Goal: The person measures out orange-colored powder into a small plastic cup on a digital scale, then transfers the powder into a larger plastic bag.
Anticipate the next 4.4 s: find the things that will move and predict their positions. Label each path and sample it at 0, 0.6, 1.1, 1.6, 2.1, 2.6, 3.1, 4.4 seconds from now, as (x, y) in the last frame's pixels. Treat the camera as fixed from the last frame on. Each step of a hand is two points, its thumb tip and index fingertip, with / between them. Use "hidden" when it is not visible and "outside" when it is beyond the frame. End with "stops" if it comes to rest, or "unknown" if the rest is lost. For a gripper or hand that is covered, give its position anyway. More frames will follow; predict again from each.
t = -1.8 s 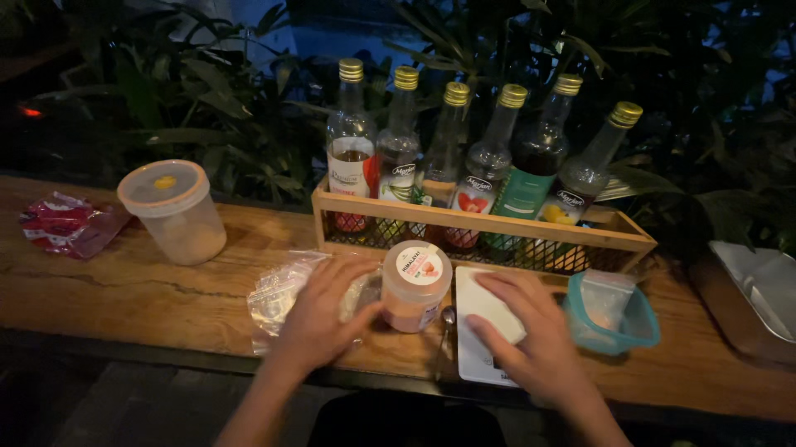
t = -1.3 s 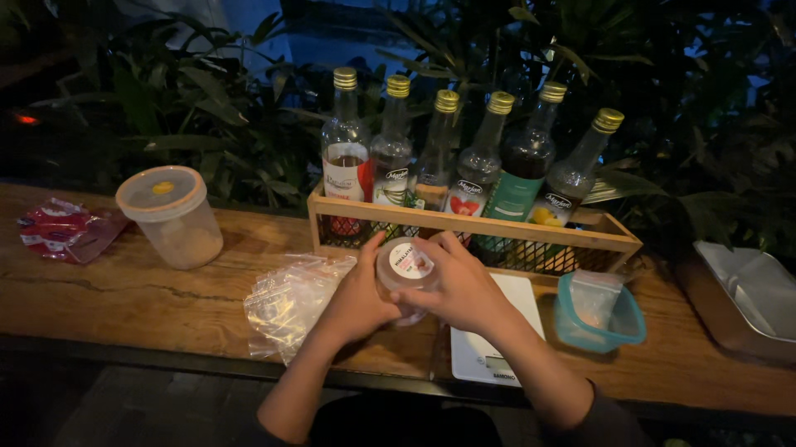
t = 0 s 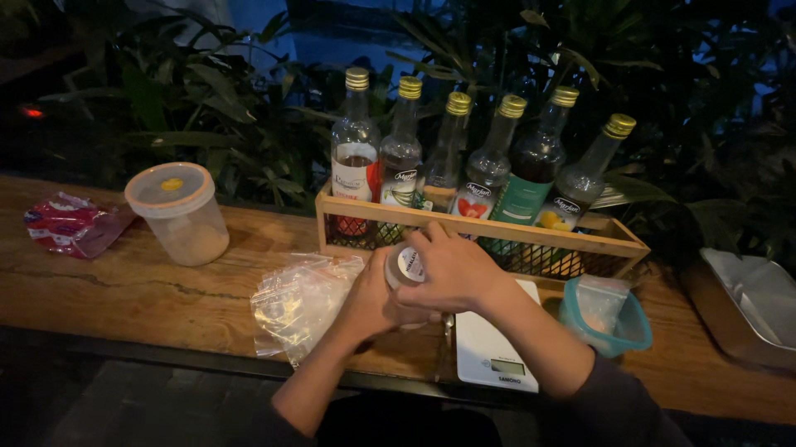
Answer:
clear jar of orange powder: (412, 296) (410, 301) (410, 304) (411, 304) (409, 305) (410, 304) (408, 301) (410, 279)
round jar lid with white label: (410, 266) (407, 271) (407, 272) (409, 273) (408, 274) (410, 275) (409, 274) (471, 231)
left hand: (423, 317)/(402, 255) (412, 312)/(400, 262) (426, 329)/(400, 266) (429, 330)/(401, 264) (427, 328)/(398, 263) (426, 328)/(401, 265) (438, 328)/(410, 253) (424, 311)/(397, 248)
right hand: (386, 297)/(409, 243) (397, 303)/(383, 249) (382, 305)/(412, 253) (413, 310)/(386, 262) (417, 311)/(387, 268) (424, 309)/(381, 265) (414, 308)/(380, 263) (474, 228)/(497, 199)

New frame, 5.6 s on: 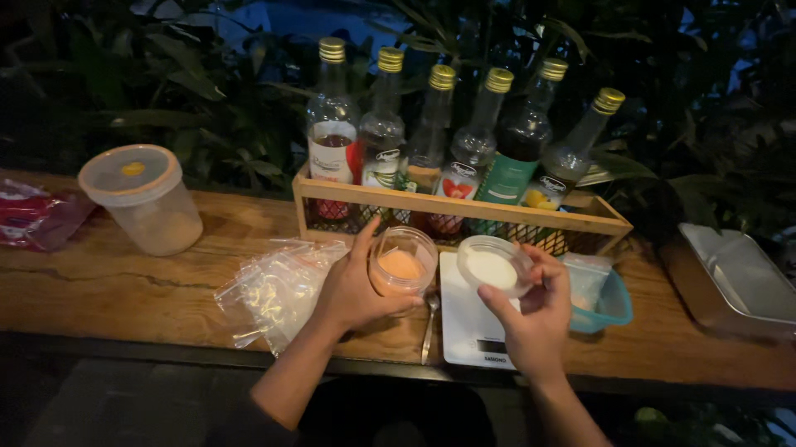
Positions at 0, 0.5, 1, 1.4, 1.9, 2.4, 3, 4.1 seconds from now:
round jar lid with white label: (494, 267) (537, 298) (672, 338) (641, 330) stops
small clear zip bag: (586, 281) (586, 281) (586, 281) (586, 281) (586, 281) (587, 280) (614, 278) (626, 275)
left hand: (420, 301)/(378, 216) (422, 291)/(377, 214) (396, 291)/(380, 257) (391, 293)/(371, 255) (406, 317)/(394, 328) (466, 326)/(461, 318) (584, 282)/(602, 245) (593, 260)/(585, 251)
right hand: (488, 289)/(528, 283) (517, 329)/(562, 329) (652, 340)/(694, 349) (621, 340)/(667, 350) (611, 297)/(607, 272) (590, 271)/(597, 270) (608, 275)/(616, 279) (637, 264)/(640, 265)

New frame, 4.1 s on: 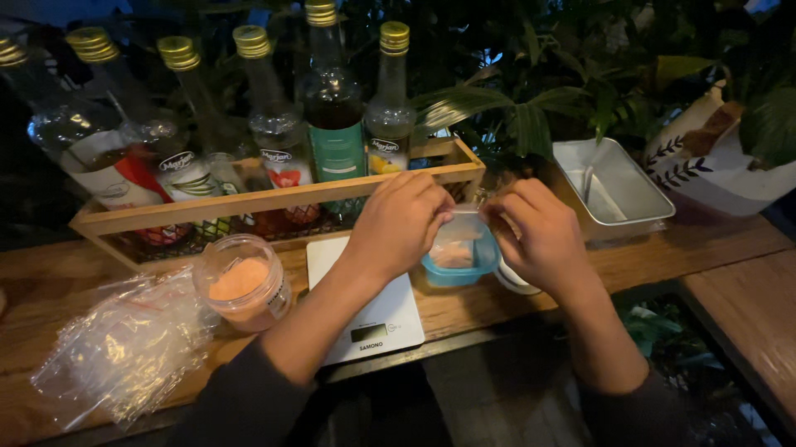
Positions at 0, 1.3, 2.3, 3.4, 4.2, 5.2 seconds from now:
small clear zip bag: (458, 238) (364, 286) (369, 289) (349, 289) (372, 288) (348, 271)
left hand: (448, 220)/(440, 212) (342, 253)/(343, 263) (340, 252)/(346, 251) (311, 333)/(308, 332) (348, 254)/(351, 244) (344, 274)/(343, 265)
right hand: (487, 214)/(489, 214) (379, 257)/(381, 255) (377, 253)/(378, 250) (411, 305)/(411, 296) (375, 261)/(370, 247) (348, 257)/(363, 258)

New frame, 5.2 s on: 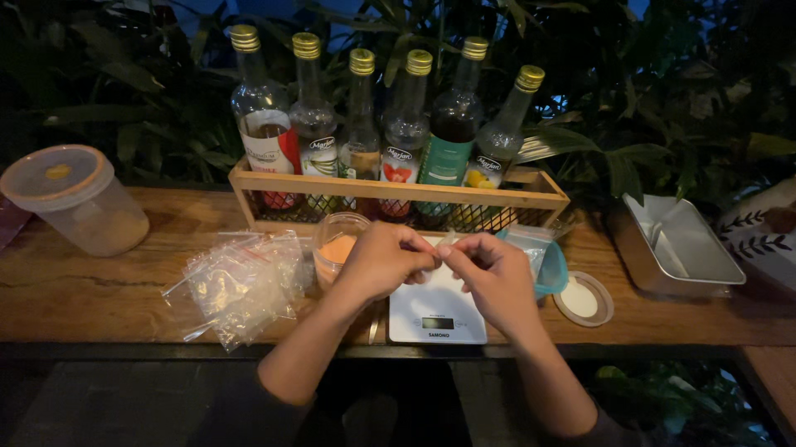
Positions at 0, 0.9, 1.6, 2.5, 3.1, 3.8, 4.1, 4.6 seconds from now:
clear jar of orange powder: (336, 247) (336, 247) (336, 247) (336, 247) (343, 255) (352, 253) stops
small clear zip bag: (438, 263) (433, 262) (439, 282) (417, 248) (395, 223) (376, 215) (366, 219) (351, 229)
left hand: (435, 264)/(433, 257) (421, 270)/(421, 269) (455, 303)/(447, 244) (428, 271)/(420, 209) (358, 285)/(293, 192) (366, 285)/(329, 216) stops
right hand: (442, 250)/(452, 255) (448, 266)/(447, 266) (457, 272)/(446, 267) (451, 254)/(415, 230) (404, 233)/(417, 205) (382, 224)/(383, 183) (383, 224)/(361, 189) (376, 222)/(344, 199)

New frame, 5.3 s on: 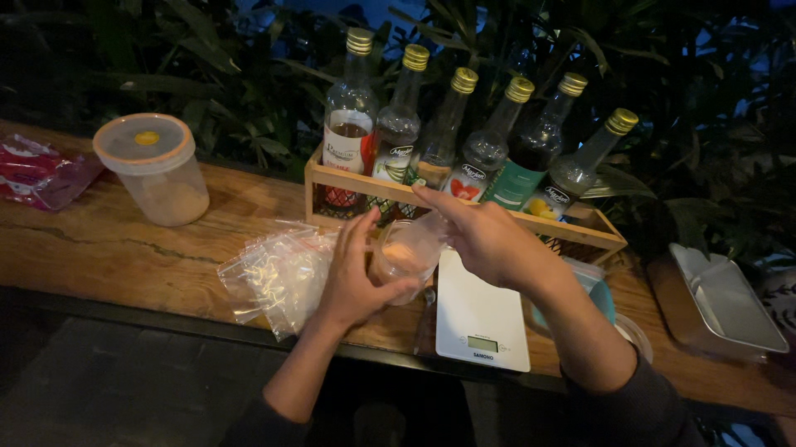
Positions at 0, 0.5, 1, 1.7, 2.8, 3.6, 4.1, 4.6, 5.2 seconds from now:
small clear zip bag: (420, 240) (420, 242) (423, 242) (418, 242) (418, 243) (434, 220) (375, 261) (296, 274) (300, 264)
left hand: (420, 288)/(375, 212) (404, 234)/(403, 229) (405, 237)/(410, 219) (405, 243)/(416, 220) (408, 244)/(415, 227) (425, 246)/(399, 198) (358, 240)/(355, 225) (284, 292)/(252, 259) (304, 297)/(297, 253)
right hand: (453, 239)/(419, 191) (452, 235)/(446, 227) (445, 235)/(442, 232) (439, 237)/(434, 239) (442, 243)/(437, 241) (450, 227)/(458, 225) (404, 269)/(411, 257) (328, 268)/(334, 264) (312, 280)/(312, 263)

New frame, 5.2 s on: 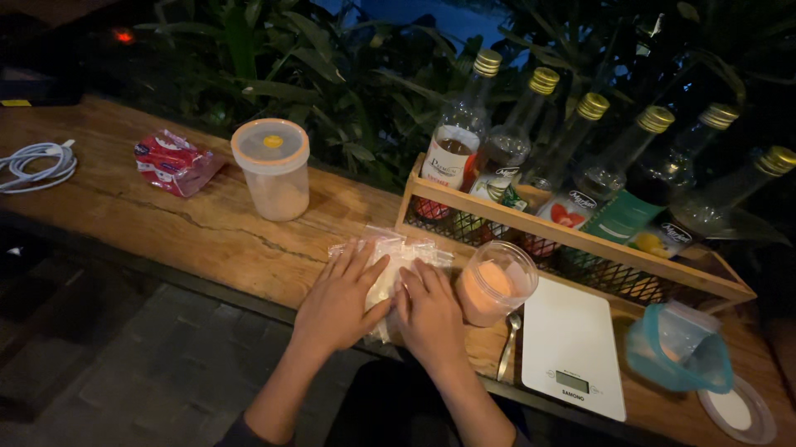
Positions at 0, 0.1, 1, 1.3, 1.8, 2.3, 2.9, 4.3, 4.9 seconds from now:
small clear zip bag: (682, 333) (682, 333) (682, 333) (682, 333) (682, 333) (682, 333) (678, 333) (599, 341) (562, 332)
left hand: (392, 302)/(388, 258) (392, 301)/(389, 259) (477, 430)/(490, 349) (538, 441)/(535, 350) (589, 400)/(652, 394) (672, 314)/(684, 297) (666, 304)/(663, 305) (569, 315)/(561, 314) (555, 286)/(554, 295)
right hand: (401, 287)/(401, 270) (399, 287)/(399, 272) (509, 312)/(452, 270) (521, 431)/(531, 350) outside/(574, 434) (695, 338)/(715, 315) (698, 328)/(703, 329) (631, 337)/(628, 335) (588, 309)/(591, 311)

